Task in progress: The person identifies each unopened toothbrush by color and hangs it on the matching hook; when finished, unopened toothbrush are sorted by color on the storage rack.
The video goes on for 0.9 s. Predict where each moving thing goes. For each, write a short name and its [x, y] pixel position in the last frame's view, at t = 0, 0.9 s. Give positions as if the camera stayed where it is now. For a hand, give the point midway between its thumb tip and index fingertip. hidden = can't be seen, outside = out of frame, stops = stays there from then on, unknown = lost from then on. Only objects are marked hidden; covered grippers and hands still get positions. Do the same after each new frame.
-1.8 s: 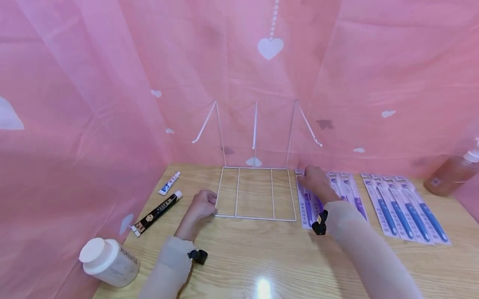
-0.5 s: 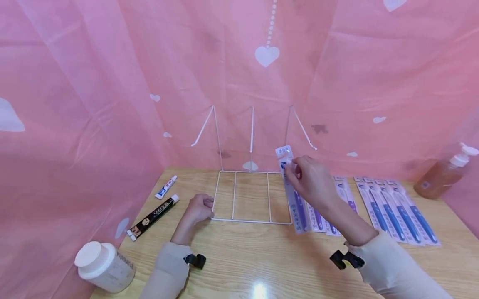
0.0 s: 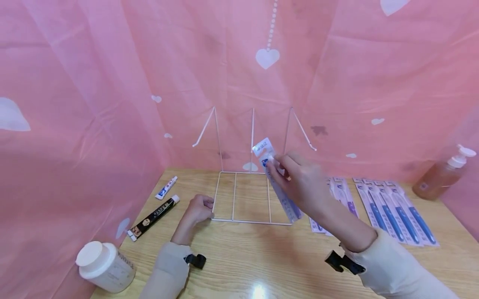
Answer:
purple toothbrush in packaging: [278, 182] [260, 167]
right hand: [279, 168] [266, 153]

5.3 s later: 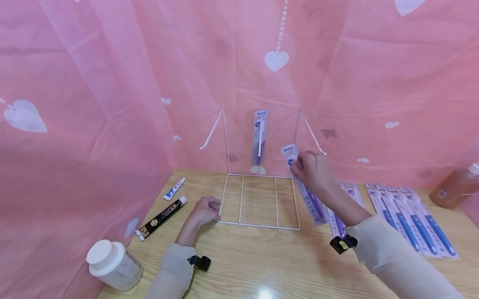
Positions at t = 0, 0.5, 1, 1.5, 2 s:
purple toothbrush in packaging: hidden [294, 186] [278, 188] [275, 187] [265, 167]

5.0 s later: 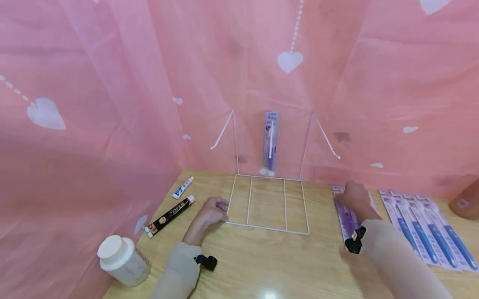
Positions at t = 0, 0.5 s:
right hand: [349, 197] [346, 187]

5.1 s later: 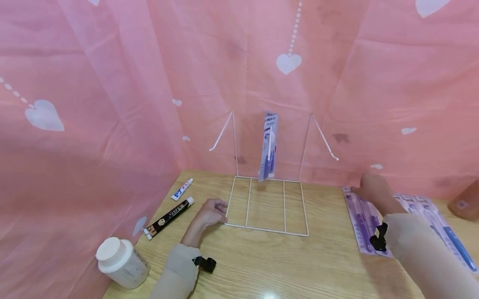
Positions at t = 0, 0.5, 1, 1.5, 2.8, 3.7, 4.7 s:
purple toothbrush in packaging: [360, 221] [358, 221] [358, 220] [359, 214] [312, 193] [280, 187] [268, 159]
right hand: [364, 190] [362, 198] [359, 199] [357, 188] [318, 182] [288, 177] [278, 150]

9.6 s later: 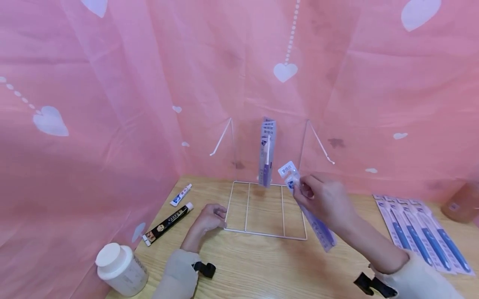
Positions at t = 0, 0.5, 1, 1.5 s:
purple toothbrush in packaging: [308, 208] [289, 201] [285, 197] [272, 178]
right hand: [309, 191] [290, 183] [284, 179] [279, 166]

